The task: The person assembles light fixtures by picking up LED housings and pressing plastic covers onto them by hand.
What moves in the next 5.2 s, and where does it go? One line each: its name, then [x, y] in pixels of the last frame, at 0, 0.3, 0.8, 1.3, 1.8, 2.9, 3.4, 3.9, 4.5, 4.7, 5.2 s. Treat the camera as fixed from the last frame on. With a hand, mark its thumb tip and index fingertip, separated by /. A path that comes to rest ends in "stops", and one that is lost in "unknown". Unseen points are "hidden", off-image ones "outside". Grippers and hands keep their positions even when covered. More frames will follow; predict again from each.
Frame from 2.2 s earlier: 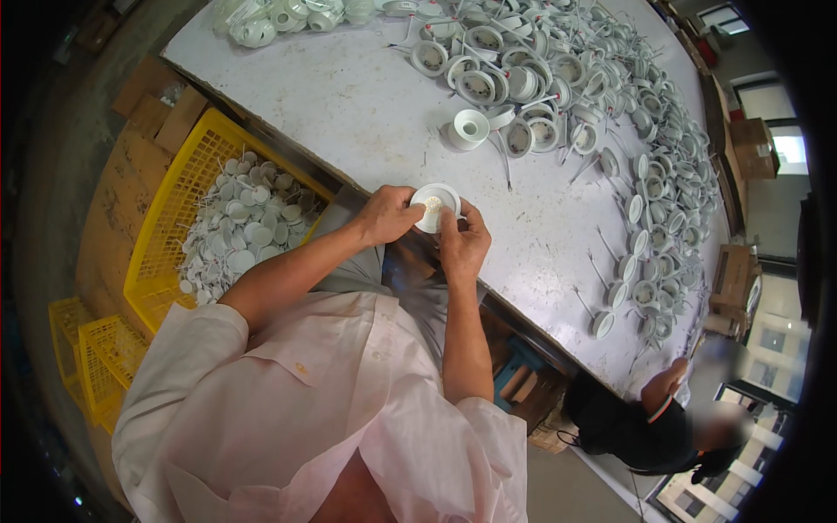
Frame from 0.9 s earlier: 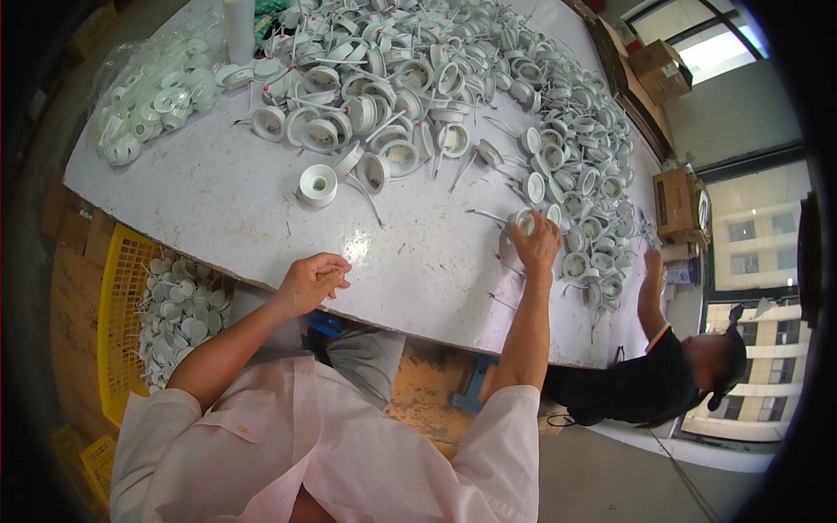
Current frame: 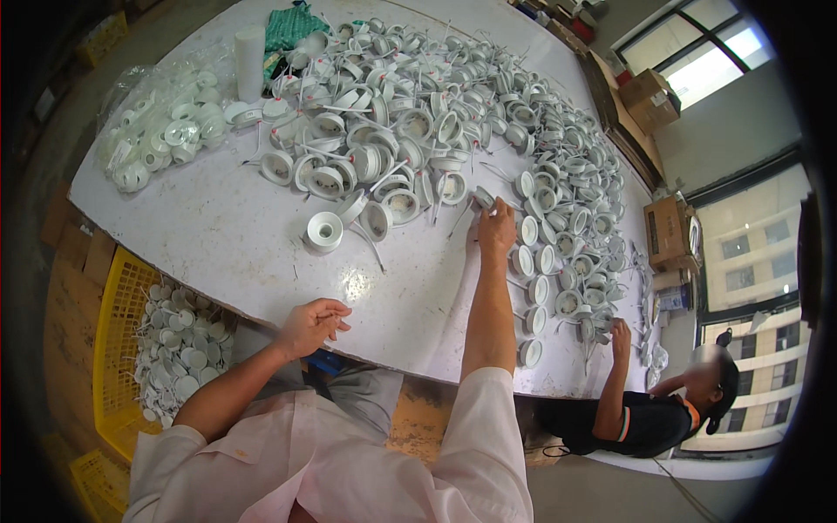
round white LED housing with wire: [484, 197] [494, 209] [368, 316] [349, 320] [324, 313] [286, 295] [285, 307] [298, 311] [306, 314] [307, 312] [316, 318]
white conical plastic cover: [324, 230] [324, 230] [324, 230] [324, 230] [324, 230] [318, 233] [289, 304] [302, 308] [310, 312] [310, 310] [318, 316]
left hand: [337, 322]/[345, 314] [341, 321]/[347, 314] [360, 305]/[379, 304] [350, 340]/[356, 319] [324, 325]/[329, 316] [291, 305]/[300, 299] [291, 305]/[303, 308] [298, 314]/[302, 308] [303, 317]/[308, 310] [305, 315]/[310, 311] [318, 324]/[324, 317]
right hand: [485, 211]/[499, 200] [493, 223]/[504, 212] [400, 312]/[396, 306] [371, 312]/[369, 297] [345, 298]/[351, 286] [330, 256]/[341, 228] [300, 324]/[301, 276] [316, 299]/[315, 284] [321, 303]/[324, 291] [324, 302]/[327, 289] [322, 336]/[331, 291]

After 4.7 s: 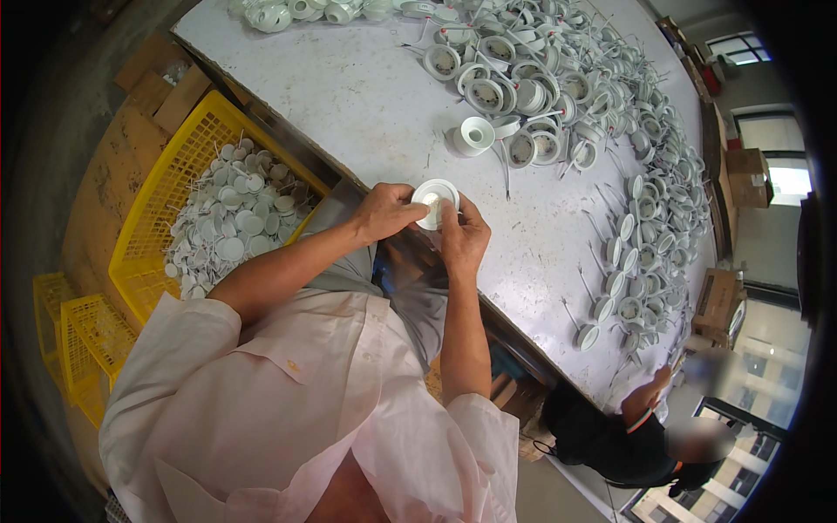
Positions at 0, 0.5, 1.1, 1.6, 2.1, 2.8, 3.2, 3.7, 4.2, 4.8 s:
round white LED housing with wire: [435, 204] [448, 211] [555, 223] [623, 200] stops
round white LED housing with wire: [583, 153] [583, 153] [583, 153] [583, 153] [583, 153] [574, 162] [577, 187] [556, 229] [535, 275] [513, 299]
round white LED housing with wire: hidden hidden [591, 136] [591, 136] [591, 136] [591, 136] [592, 169] [577, 211] [535, 219] [535, 219]
white conical plastic cover: [435, 204] [448, 211] [554, 223] [623, 200] stops
left hand: [422, 209]/[423, 208] [434, 222]/[437, 219] [471, 226]/[467, 218] [448, 233]/[457, 228] [449, 236]/[462, 231] [449, 235]/[461, 228] [456, 235]/[462, 227] [470, 246]/[477, 236] [493, 280]/[513, 234] [501, 286]/[504, 275]
right hand: [447, 203]/[451, 194] [434, 235]/[468, 194] [537, 236]/[568, 216] [612, 203]/[630, 195] [612, 207]/[628, 200] [556, 171]/[588, 158] [556, 196]/[590, 184] [535, 237]/[573, 222] [509, 284]/[558, 261] [489, 323]/[534, 266]

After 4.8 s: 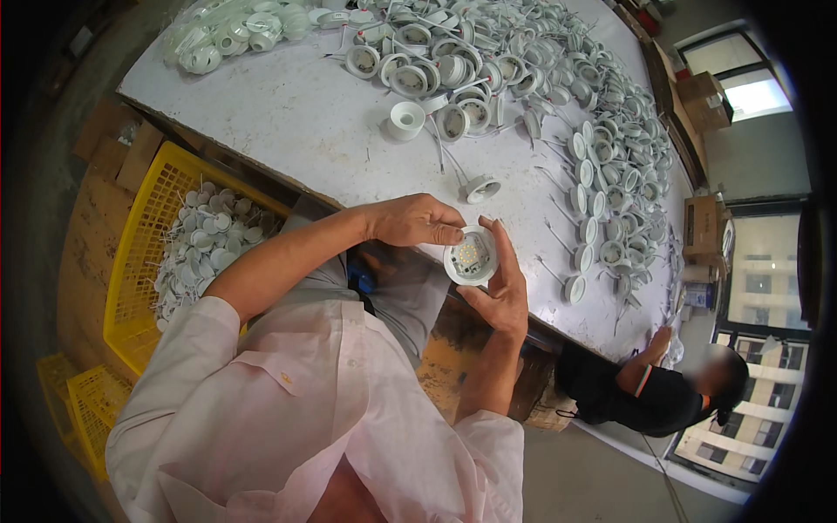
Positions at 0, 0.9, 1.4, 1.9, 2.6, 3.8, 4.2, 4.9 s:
round white LED housing with wire: [471, 255] [430, 214] [406, 193] [448, 183] [442, 178] [370, 166] [367, 165] [375, 164]
white conical plastic cover: [407, 118] [407, 118] [407, 118] [407, 118] [407, 118] [407, 118] [406, 119] [431, 145]
left hand: [460, 248]/[465, 240] [415, 236]/[415, 217] [388, 218]/[392, 207] [426, 212]/[433, 199] [427, 204]/[431, 193] [363, 184]/[372, 180] [360, 183]/[371, 178] [369, 183]/[377, 176]
right hand: [461, 290]/[490, 222] [436, 218]/[441, 211] [542, 128]/[569, 124] [514, 68]/[535, 68] [501, 47]/[525, 48] [423, 153]/[447, 132] [397, 133]/[424, 111] [426, 162]/[446, 139]

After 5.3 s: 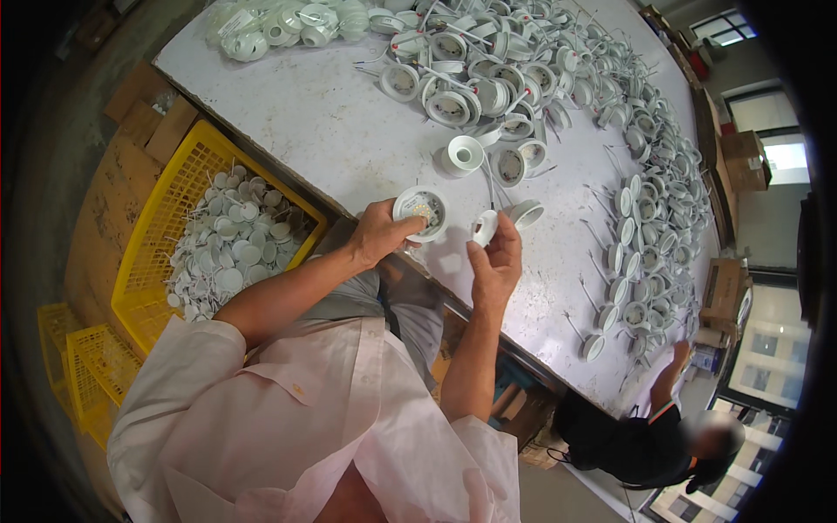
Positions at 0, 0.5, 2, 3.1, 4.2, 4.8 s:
round white LED housing with wire: [420, 213] [417, 218] [433, 225] [431, 226] [438, 225] [445, 229]
white conical plastic cover: [485, 229] [483, 240] [433, 225] [432, 226] [439, 225] [445, 229]
right hand: [467, 244]/[498, 214] [465, 256]/[496, 229] [444, 232]/[453, 219] [444, 225]/[448, 222] [448, 224]/[458, 222] [454, 229]/[463, 227]

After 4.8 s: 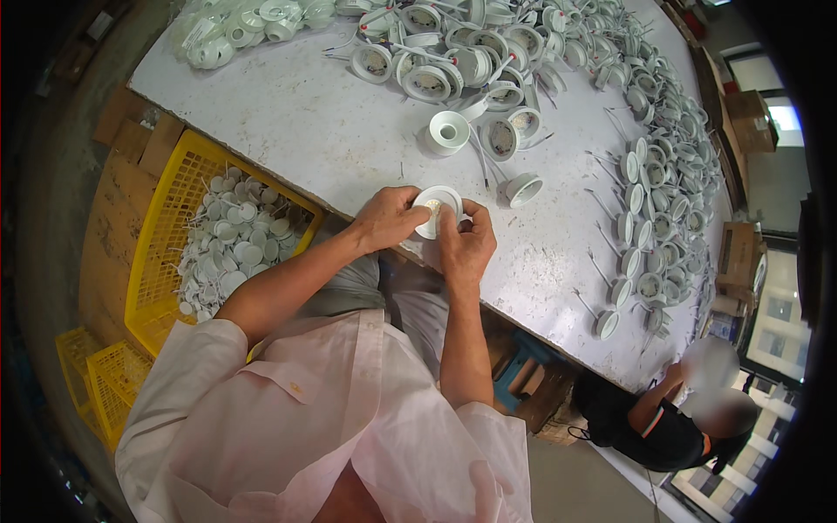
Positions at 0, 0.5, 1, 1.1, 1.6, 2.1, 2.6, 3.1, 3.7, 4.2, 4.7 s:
round white LED housing with wire: [437, 212] [446, 217] [504, 220] [567, 200] [613, 134] [620, 136] stops
round white LED housing with wire: [523, 190] [523, 190] [523, 190] [523, 190] [523, 190] [523, 190] [533, 220] [504, 247] [473, 227] [412, 199] [408, 194]
white conical plastic cover: [437, 212] [447, 217] [505, 219] [568, 200] [613, 134] [622, 136] stops
left hand: [423, 210]/[425, 209] [430, 225]/[442, 222] [455, 217]/[465, 214] [444, 207]/[454, 204] [432, 217]/[440, 214] [438, 214]/[448, 209] [461, 237]/[472, 209] [484, 262]/[483, 256] [456, 239]/[461, 233] [397, 214]/[402, 209] [394, 208]/[404, 201]
right hand: [447, 211]/[457, 207] [432, 244]/[471, 194] [491, 235]/[526, 192] [547, 211]/[585, 181] [603, 134]/[625, 128] [607, 149]/[624, 143] [504, 231]/[558, 204] [481, 264]/[537, 225] [478, 232]/[483, 218] [440, 151]/[475, 124] [443, 143]/[477, 113]

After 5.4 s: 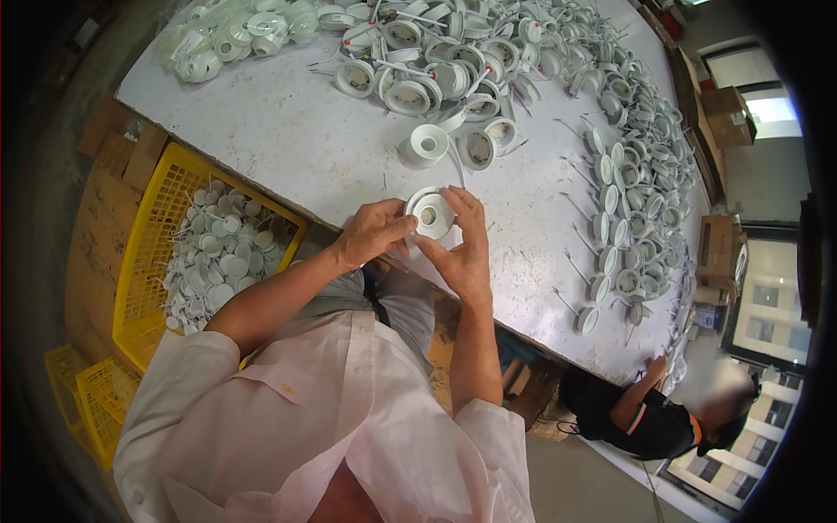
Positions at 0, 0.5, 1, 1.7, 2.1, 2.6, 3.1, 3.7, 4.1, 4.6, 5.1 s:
round white LED housing with wire: [429, 213] [427, 219] [423, 221] [434, 229] [532, 204] [591, 187] stops
round white LED housing with wire: [477, 149] [477, 149] [477, 149] [477, 149] [477, 149] [477, 149] [477, 149] [477, 149] [469, 147] [516, 205] [479, 233]
white conical plastic cover: [432, 216] [427, 219] [423, 221] [433, 229] [532, 204] [591, 187] stops
left hand: [414, 219]/[417, 224] [416, 227]/[418, 222] [408, 226]/[413, 221] [422, 232]/[417, 233] [453, 224]/[450, 221] [436, 228]/[443, 224] [437, 228]/[443, 224] [415, 238]/[422, 236] [405, 235]/[411, 233] [422, 247]/[427, 229] [468, 271]/[472, 236]
right hand: [418, 242]/[446, 191] [439, 221]/[445, 204] [437, 223]/[440, 211] [424, 252]/[450, 206] [514, 219]/[542, 188] [581, 195]/[602, 177] [545, 178]/[562, 166] [421, 162]/[457, 137] [433, 151]/[473, 132] [525, 211]/[523, 203] [484, 247]/[481, 232]

